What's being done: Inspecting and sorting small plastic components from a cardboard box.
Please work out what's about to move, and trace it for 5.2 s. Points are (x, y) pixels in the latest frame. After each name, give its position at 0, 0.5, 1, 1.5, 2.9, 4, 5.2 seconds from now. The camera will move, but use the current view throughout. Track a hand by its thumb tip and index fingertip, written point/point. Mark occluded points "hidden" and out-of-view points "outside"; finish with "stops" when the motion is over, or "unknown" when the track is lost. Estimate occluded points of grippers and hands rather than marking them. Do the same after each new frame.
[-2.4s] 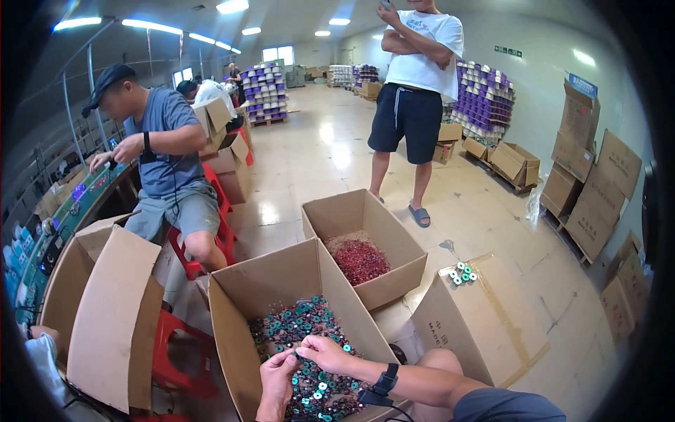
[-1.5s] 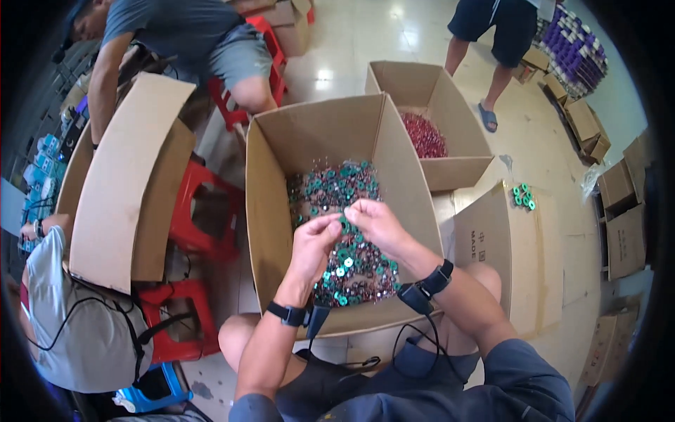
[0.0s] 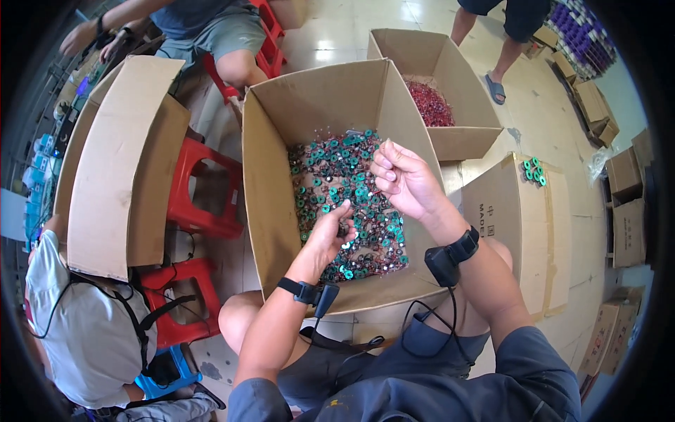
green plastic ring: hidden (366, 226) (351, 191) (352, 193) (356, 191) (355, 192) (348, 188)
thin red wire: hidden hidden hidden hidden (382, 178) (366, 183) hidden
left hand: (348, 202)/(354, 212) (368, 208)/(377, 217) (340, 191)/(343, 185) (349, 197)/(349, 185) (338, 196)/(340, 182) (335, 194)/(341, 185) (331, 194)/(335, 186)
right hand: (391, 142)/(392, 156) (404, 141)/(401, 156) (363, 192)/(367, 178) (361, 183)/(367, 184) (357, 186)/(359, 190) (353, 188)/(357, 194) (347, 191)/(351, 197)

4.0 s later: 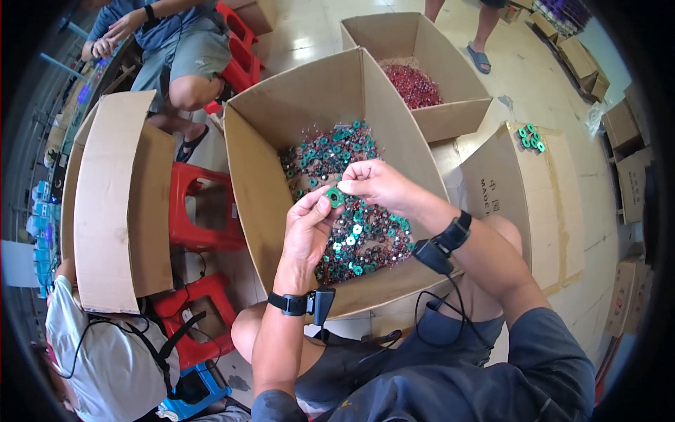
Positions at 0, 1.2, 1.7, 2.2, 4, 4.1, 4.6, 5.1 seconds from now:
green plastic ring: (334, 197) (327, 194) (309, 192) hidden (557, 143) (551, 140) (538, 137) (537, 134)
thin red wire: (353, 180) hidden (358, 165) hidden hidden hidden hidden hidden
left hand: (322, 198)/(328, 187) (319, 198)/(322, 188) (300, 192)/(309, 189) (331, 191)/(336, 190) (324, 199)/(344, 199) (322, 204)/(340, 205) (321, 208)/(337, 212) (328, 199)/(344, 200)
right hand: (340, 189)/(346, 193) (334, 193)/(340, 198) (355, 168)/(362, 176) (424, 46)/(436, 57) (550, 147)/(554, 145) (548, 146)/(551, 142) (540, 148)/(538, 133) (458, 147)/(450, 152)

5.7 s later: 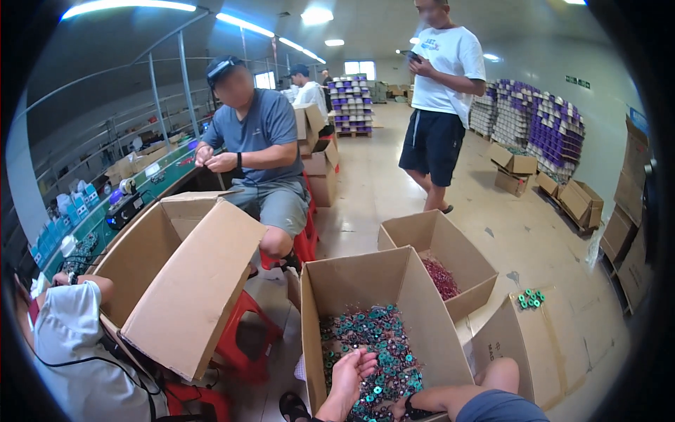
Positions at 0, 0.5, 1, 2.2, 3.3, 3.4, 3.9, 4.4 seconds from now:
red wire with small metal tip: hidden hidden hidden (407, 353) hidden hidden hidden (405, 317)
left hand: (355, 351)/(365, 350) (359, 354)/(368, 354) (363, 353)/(372, 352) (389, 357)/(396, 356) (348, 341)/(355, 341) (347, 339)/(354, 338) (370, 336)/(376, 336) (387, 344)/(394, 341)
right hand: (391, 406)/(394, 405) (388, 417)/(397, 418) (379, 413)/(384, 413) (426, 327)/(438, 336) (398, 364)/(401, 363) (395, 371)/(396, 363) (397, 349)/(394, 350) (404, 336)/(398, 332)

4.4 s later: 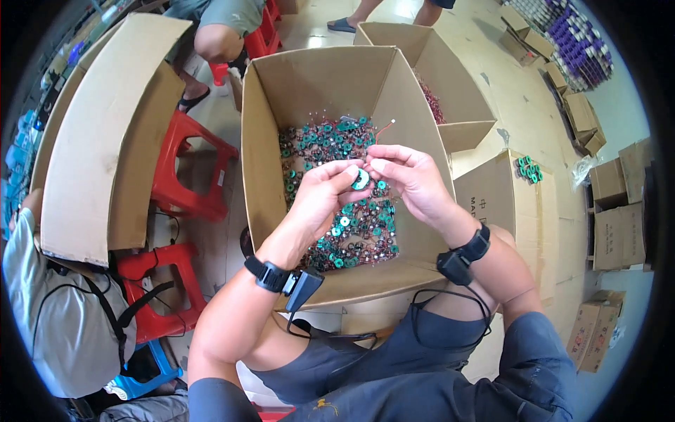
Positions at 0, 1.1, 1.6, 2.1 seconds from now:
red wire with small metal tip: (383, 130) (418, 130) (412, 135) hidden
green plastic ring: (360, 179) (365, 171) (362, 162) (364, 170)
right hand: (380, 160)/(371, 152) (385, 160)/(390, 157) (373, 162)/(380, 155) (373, 158)/(374, 167)

